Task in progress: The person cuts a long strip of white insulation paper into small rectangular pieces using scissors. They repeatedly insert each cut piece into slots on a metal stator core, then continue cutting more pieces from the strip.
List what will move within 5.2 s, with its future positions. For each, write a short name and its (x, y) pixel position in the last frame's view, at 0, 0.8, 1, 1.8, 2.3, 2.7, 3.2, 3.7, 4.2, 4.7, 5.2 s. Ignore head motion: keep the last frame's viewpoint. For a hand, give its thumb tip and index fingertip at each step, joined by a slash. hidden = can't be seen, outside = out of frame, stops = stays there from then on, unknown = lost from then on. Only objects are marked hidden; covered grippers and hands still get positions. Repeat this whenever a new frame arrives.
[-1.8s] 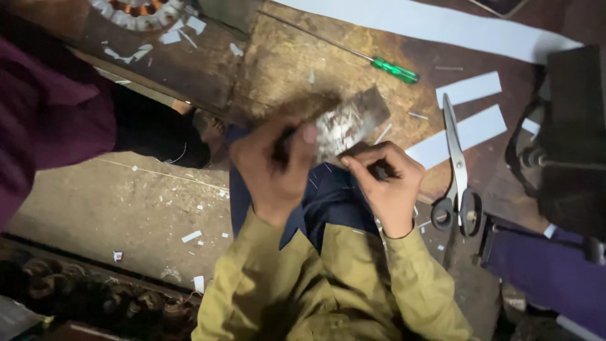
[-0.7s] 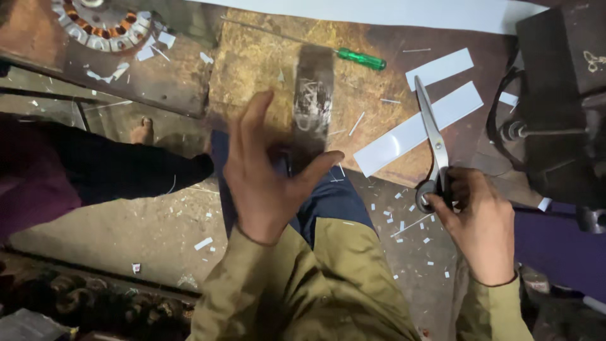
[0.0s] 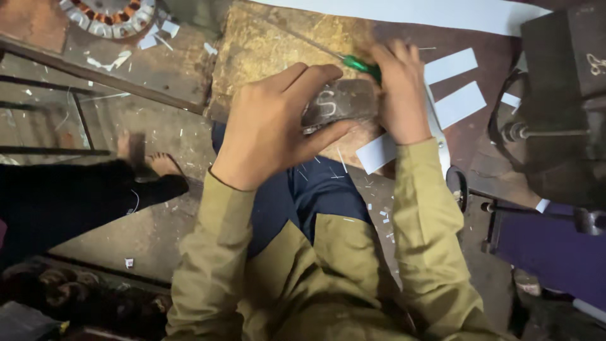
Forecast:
metal stator core: (333, 102) (323, 97) (323, 96) (324, 97) (320, 98) (322, 94) (331, 89) (331, 88) (333, 87) (327, 88) (308, 103)
green-handled screwdriver: (317, 46) (368, 184) (364, 179) (357, 178) (355, 171) (376, 180) (386, 179) (385, 180) (386, 175) (396, 193) (432, 190)
left hand: (353, 124)/(333, 71) (349, 106)/(308, 77) (345, 108)/(305, 81) (350, 110)/(305, 84) (351, 108)/(303, 83) (350, 107)/(302, 79) (361, 99)/(312, 65) (360, 98)/(311, 54) (361, 102)/(309, 59) (356, 102)/(308, 61) (336, 117)/(289, 58)
right hand: (369, 77)/(360, 42) (385, 231)/(377, 219) (381, 225)/(373, 216) (379, 219)/(365, 216) (376, 209)/(364, 209) (403, 224)/(391, 219) (409, 223)/(398, 220) (407, 224)/(396, 221) (404, 205)/(398, 205) (415, 227)/(411, 222) (450, 234)/(441, 228)

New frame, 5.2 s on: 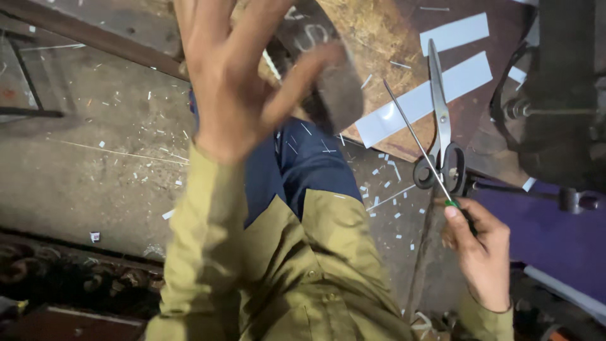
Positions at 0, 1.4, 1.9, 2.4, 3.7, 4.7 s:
metal stator core: (312, 57) (286, 65) (283, 51) (295, 57) (302, 55) (302, 55)
green-handled screwdriver: (430, 164) (406, 167) (376, 49) outside stops
black-handled scissors: (442, 119) (442, 119) (442, 119) (442, 119) (452, 101) (386, 204)
left hand: (345, 72)/outside (274, 123)/(279, 63) (206, 70)/(238, 67) (249, 25)/(259, 29) (355, 138)/(351, 148) (336, 140)/(343, 146)
right hand: (447, 208)/(437, 203) (331, 129)/(345, 123) (367, 62)/(381, 45) (321, 83)/(353, 56) (432, 161)/(461, 142) (378, 256)/(375, 230)

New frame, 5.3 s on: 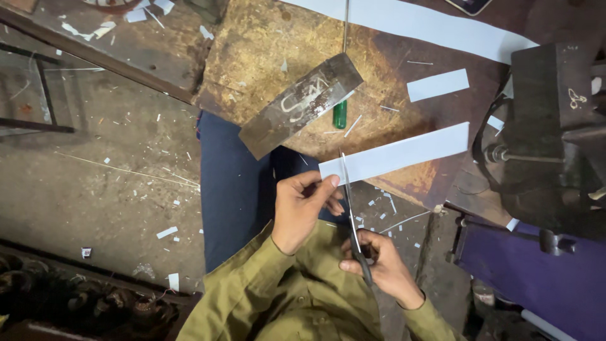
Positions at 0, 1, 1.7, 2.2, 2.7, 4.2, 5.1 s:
black-handled scissors: (352, 223) (362, 212) (354, 226) (349, 226) (351, 229) (348, 226) (398, 140)
small white paper piece: hidden (326, 173) (321, 181) (326, 186) (327, 187) (321, 188) (321, 203)
left hand: (335, 180)/(338, 187) (329, 181)/(331, 181) (326, 194)/(329, 192) (331, 197)/(332, 206) (331, 197)/(333, 207) (329, 200)/(331, 206) (314, 208)/(322, 209)
right hand: (341, 267)/(345, 252) (344, 252)/(349, 247) (345, 276)/(344, 257) (341, 271)/(345, 259) (345, 269)/(349, 266) (335, 269)/(342, 265) (363, 205)/(366, 182)

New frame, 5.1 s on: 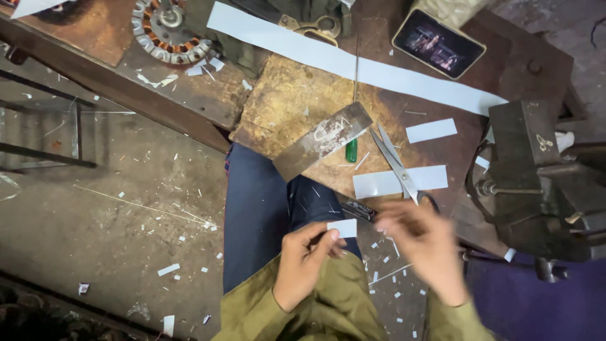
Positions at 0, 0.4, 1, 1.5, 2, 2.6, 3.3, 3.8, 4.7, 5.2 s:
metal stator core: (323, 141) (323, 141) (333, 139) (318, 134) (323, 139) (320, 133) (322, 137) (327, 138) (318, 153) (330, 145)
small white paper piece: (342, 228) (333, 232) (341, 175) (325, 164) (328, 164) (331, 164) (323, 164) hidden hidden hidden
left hand: (336, 231)/(342, 234) (325, 229)/(328, 227) (345, 160)/(331, 120) (325, 140)/(302, 111) (338, 149)/(313, 114) (325, 144)/(300, 113) (329, 149)/(304, 115) (334, 155)/(311, 119) (307, 150)/(298, 111) (308, 138)/(309, 117)
right hand: (378, 231)/(380, 212) (344, 236)/(346, 229) (336, 177)/(344, 167) (329, 168)/(334, 162) (332, 168)/(340, 162) (332, 176)/(343, 161) (333, 171)/(336, 166) (331, 173)/(336, 168) (327, 171)/(339, 167) (331, 167)/(341, 164)

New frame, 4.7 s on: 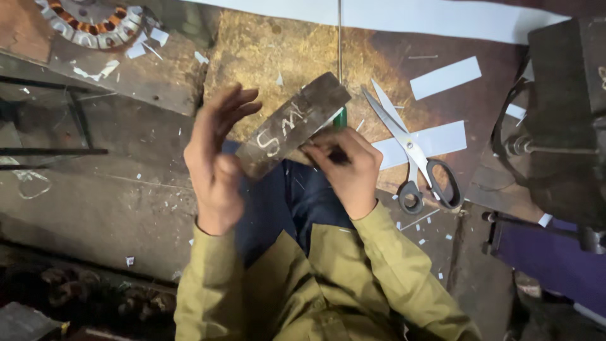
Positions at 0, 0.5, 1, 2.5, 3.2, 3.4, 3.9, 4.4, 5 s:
black-handled scissors: (410, 146) (410, 146) (415, 146) (371, 221) (432, 193) (475, 172) (390, 185) (372, 209) (350, 268)
medium-length white paper strip: (415, 145) (415, 145) (415, 145) (404, 167) (428, 147) stops
small white paper piece: hidden hidden hidden hidden (335, 197) (351, 229) (345, 240) (321, 236) (315, 240)
left hand: (239, 156)/(240, 85) (243, 135)/(264, 86) (278, 224)/(270, 211) (352, 192)/(355, 199) (347, 210)/(340, 209) (357, 242)/(341, 230) (344, 244)/(341, 230) (330, 240)/(330, 224) (319, 241)/(320, 231)
right hand: (308, 147)/(322, 141) (312, 142)/(323, 137) (401, 182)/(418, 170) (361, 272)/(368, 259) (398, 243)/(405, 233) (398, 231)/(410, 215) (361, 243)/(370, 225) (356, 291)/(358, 261) outside/(346, 298)

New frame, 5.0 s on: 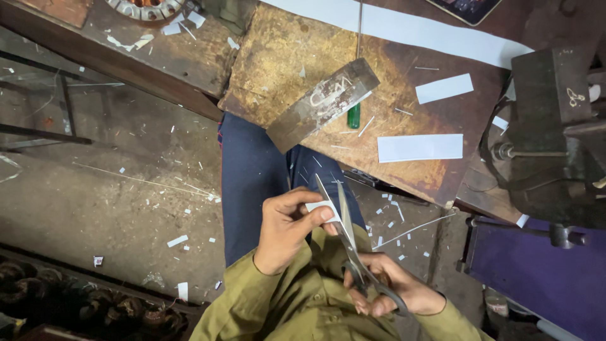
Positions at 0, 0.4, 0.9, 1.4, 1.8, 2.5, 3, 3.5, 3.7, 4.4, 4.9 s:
metal stator core: (322, 104) (322, 104) (322, 104) (322, 104) (322, 104) (322, 104) (322, 104) (316, 83) (305, 83) (305, 87) (321, 105)
black-handled scissors: (349, 244) (352, 246) (350, 247) (360, 236) (429, 126) (438, 125) stops
small white paper piece: (323, 211) (321, 213) (317, 213) (308, 203) (321, 209) (332, 206) (349, 178) (318, 127) (313, 124) (313, 130) hidden
left hand: (327, 211)/(327, 204) (327, 213)/(327, 207) (324, 213)/(325, 209) (312, 206)/(313, 182) (318, 206)/(316, 202) (321, 204)/(322, 199) (333, 174)/(330, 166) (332, 84)/(307, 39) (312, 78)/(283, 38) (318, 89)/(289, 48) (335, 113)/(319, 67)
right hand: (375, 314)/(345, 273) (365, 304)/(355, 268) (363, 303)/(349, 272) (375, 298)/(357, 253) (422, 173)/(450, 152) (343, 206)/(346, 205) (344, 188)/(352, 173) (324, 132)/(330, 129) (318, 129)/(325, 124) (319, 136)/(328, 129) (325, 139)/(338, 140)

